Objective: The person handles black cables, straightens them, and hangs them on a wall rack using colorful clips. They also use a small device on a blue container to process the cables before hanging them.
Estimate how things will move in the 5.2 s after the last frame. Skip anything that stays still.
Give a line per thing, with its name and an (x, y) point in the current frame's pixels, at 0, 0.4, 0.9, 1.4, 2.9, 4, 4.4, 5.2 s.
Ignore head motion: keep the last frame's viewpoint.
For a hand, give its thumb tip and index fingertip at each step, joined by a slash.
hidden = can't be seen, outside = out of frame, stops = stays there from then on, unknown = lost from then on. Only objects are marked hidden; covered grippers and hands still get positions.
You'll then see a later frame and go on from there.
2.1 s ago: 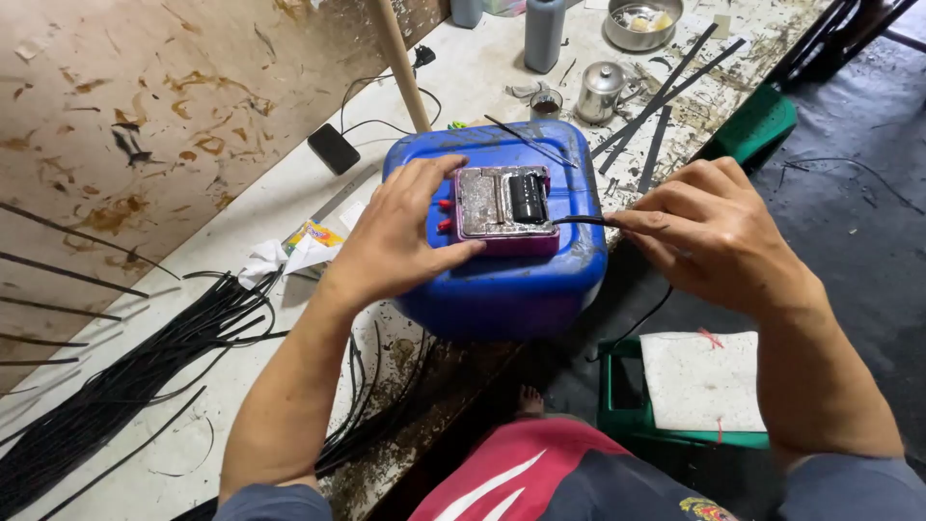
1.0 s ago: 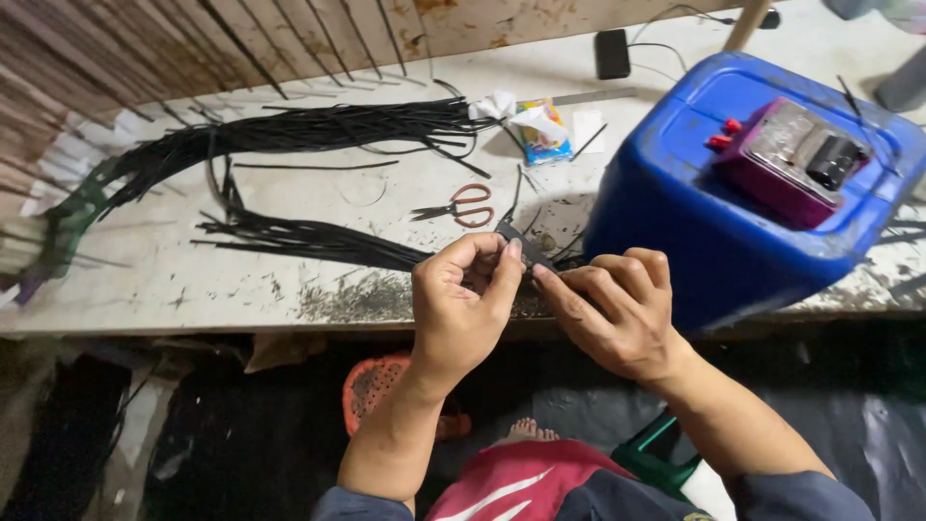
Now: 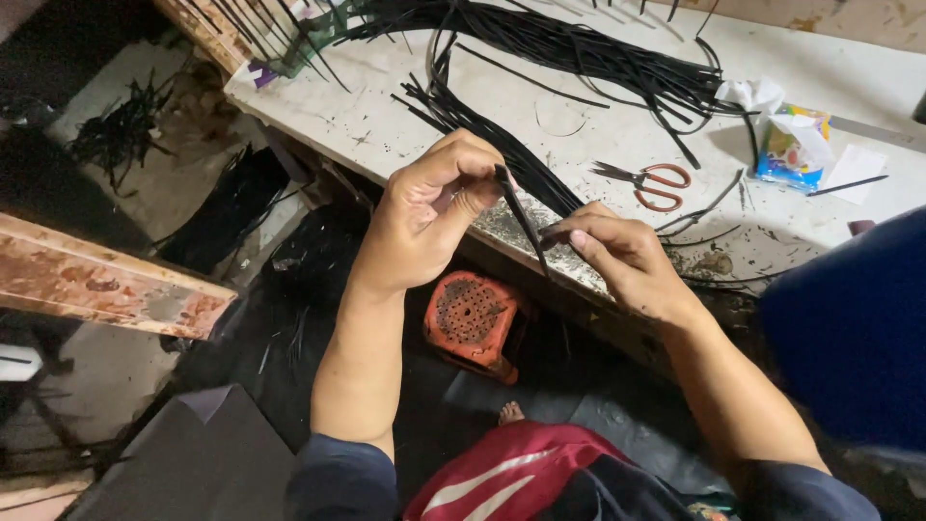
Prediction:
flat black strip: (530, 232) (465, 230) (417, 228) (409, 226) (379, 225) (357, 59) outside outside
left hand: (500, 185)/(504, 195) (408, 156)/(409, 158) (326, 140)/(329, 149) (307, 135)/(314, 143) (221, 133)/(230, 140) (258, 139)/(262, 145) (284, 94)/(289, 101) outside
right hand: (572, 233)/(547, 237) (489, 256)/(485, 265) (459, 262)/(452, 267) (455, 266)/(448, 272) (463, 262)/(464, 272) (380, 53)/(395, 73) outside outside

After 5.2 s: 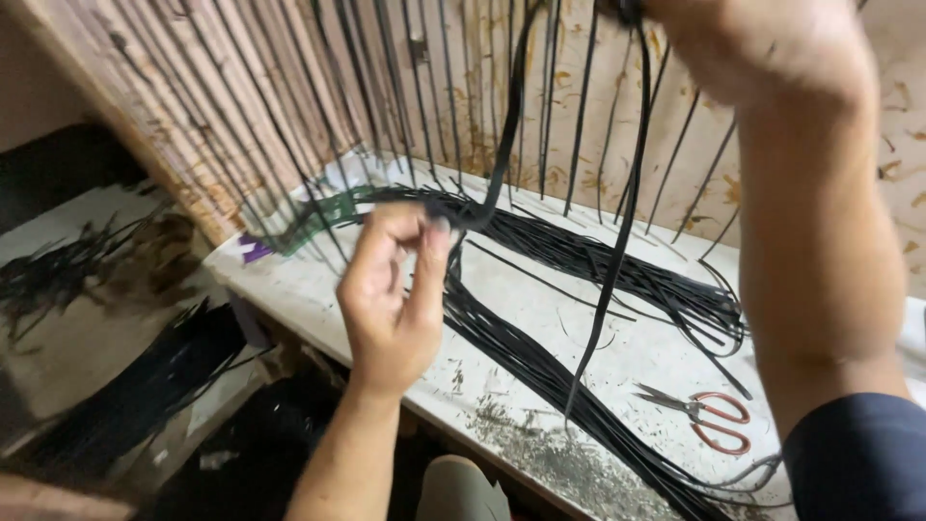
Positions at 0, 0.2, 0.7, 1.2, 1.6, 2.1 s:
flat black strip: (543, 7) outside outside outside outside outside
left hand: (440, 235)/(447, 234) (429, 48)/(432, 69) outside outside outside outside
right hand: (632, 27)/(646, 34) outside outside outside outside outside

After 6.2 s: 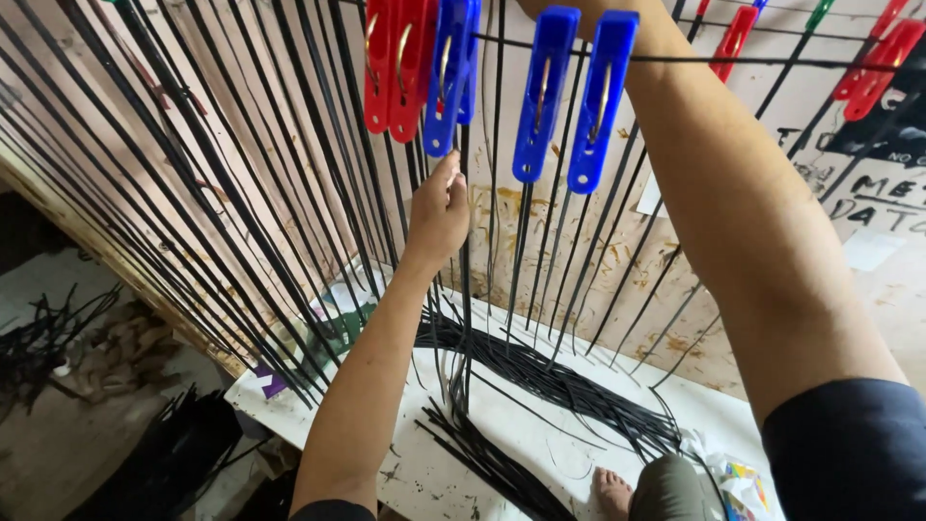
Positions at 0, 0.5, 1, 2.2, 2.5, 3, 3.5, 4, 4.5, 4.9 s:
flat black strip: (466, 275) (526, 279) (526, 279) hidden hidden hidden hidden hidden hidden hidden
red-handled scissors: hidden hidden hidden hidden outside outside outside (644, 511) outside outside
left hand: (463, 180)/(463, 151) (466, 204)/(452, 171) (503, 347)/(505, 324) (590, 491)/(593, 481) outside outside outside outside outside outside

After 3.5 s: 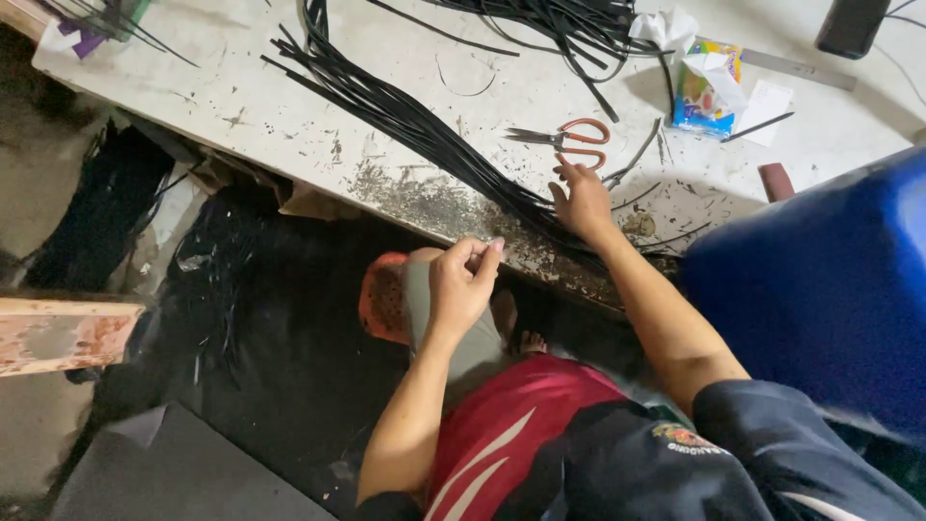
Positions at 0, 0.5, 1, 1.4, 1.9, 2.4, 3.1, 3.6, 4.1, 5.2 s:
red-handled scissors: (560, 142) (563, 127) (658, 124) (716, 189) (702, 181) stops
flat black strip: hidden hidden hidden hidden hidden hidden (495, 125) (486, 76) (464, 87) (504, 163)
left hand: (497, 249)/(494, 263) (553, 202)/(553, 207) (578, 181)/(577, 186) (584, 188)/(583, 193) (549, 148)/(548, 153) (517, 151)/(520, 152) (494, 116)/(497, 110) (473, 78)/(487, 64) (454, 93)/(460, 80) (485, 175)/(492, 150)
right hand: (552, 187)/(556, 173) (556, 176)/(571, 140) (628, 161)/(670, 157) (686, 216)/(728, 211) (587, 181)/(595, 171) (493, 194)/(496, 187) (486, 150)/(492, 141) (491, 95)/(494, 83) (474, 107)/(475, 93) (543, 204)/(547, 188)

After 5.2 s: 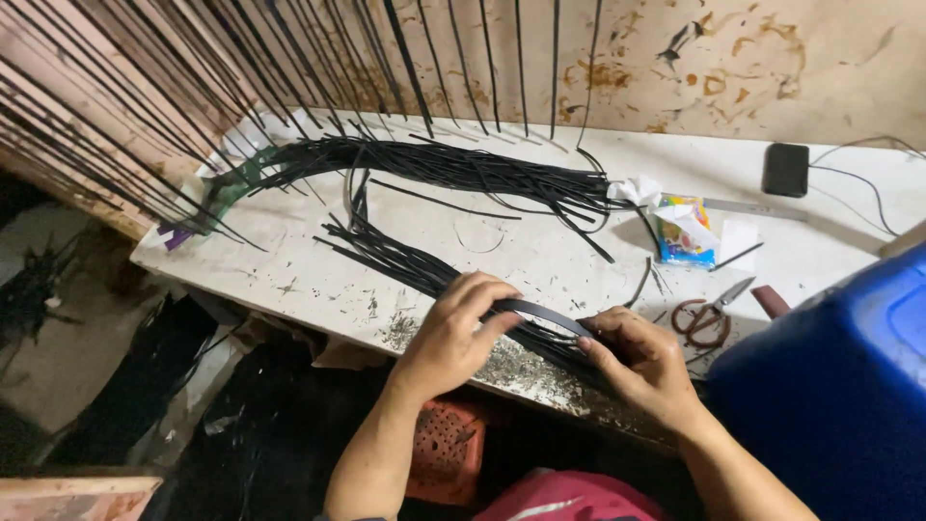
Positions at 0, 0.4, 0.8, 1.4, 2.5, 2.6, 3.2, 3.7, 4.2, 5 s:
flat black strip: (543, 313) (583, 306) (584, 267) (589, 303) outside outside outside outside outside outside
left hand: (528, 323)/(532, 303) (567, 306)/(576, 294) (558, 251)/(555, 269) (639, 311)/(647, 309) outside outside outside outside outside outside
right hand: (580, 343)/(580, 329) (602, 329)/(608, 314) (676, 319)/(672, 323) (685, 338)/(684, 329) outside outside outside outside outside outside

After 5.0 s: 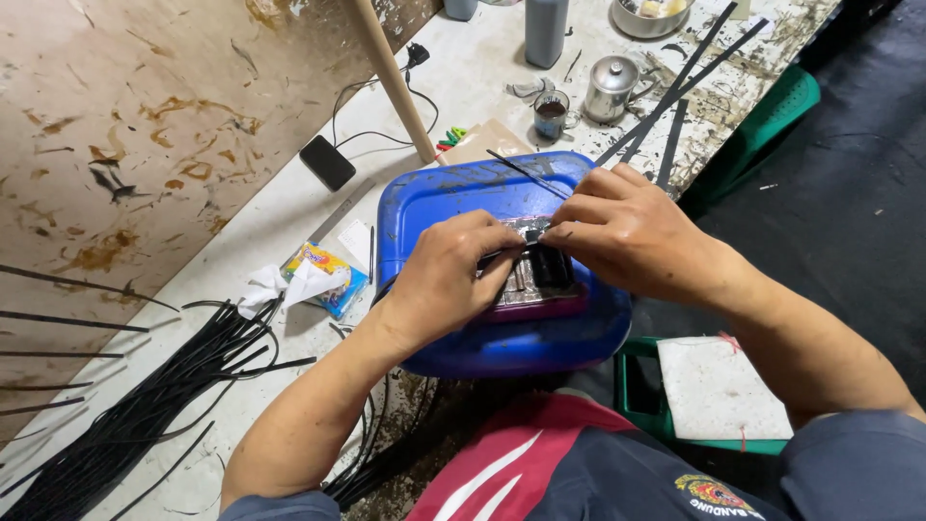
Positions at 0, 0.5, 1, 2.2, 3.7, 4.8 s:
flat black strip: (499, 256) (521, 249) (523, 252) (527, 249) (544, 245) (538, 251)
right hand: (554, 239)/(548, 237) (603, 234)/(598, 234) (564, 241)/(559, 239) (566, 237)/(563, 245) (612, 242)/(604, 240) (567, 243)/(567, 246)

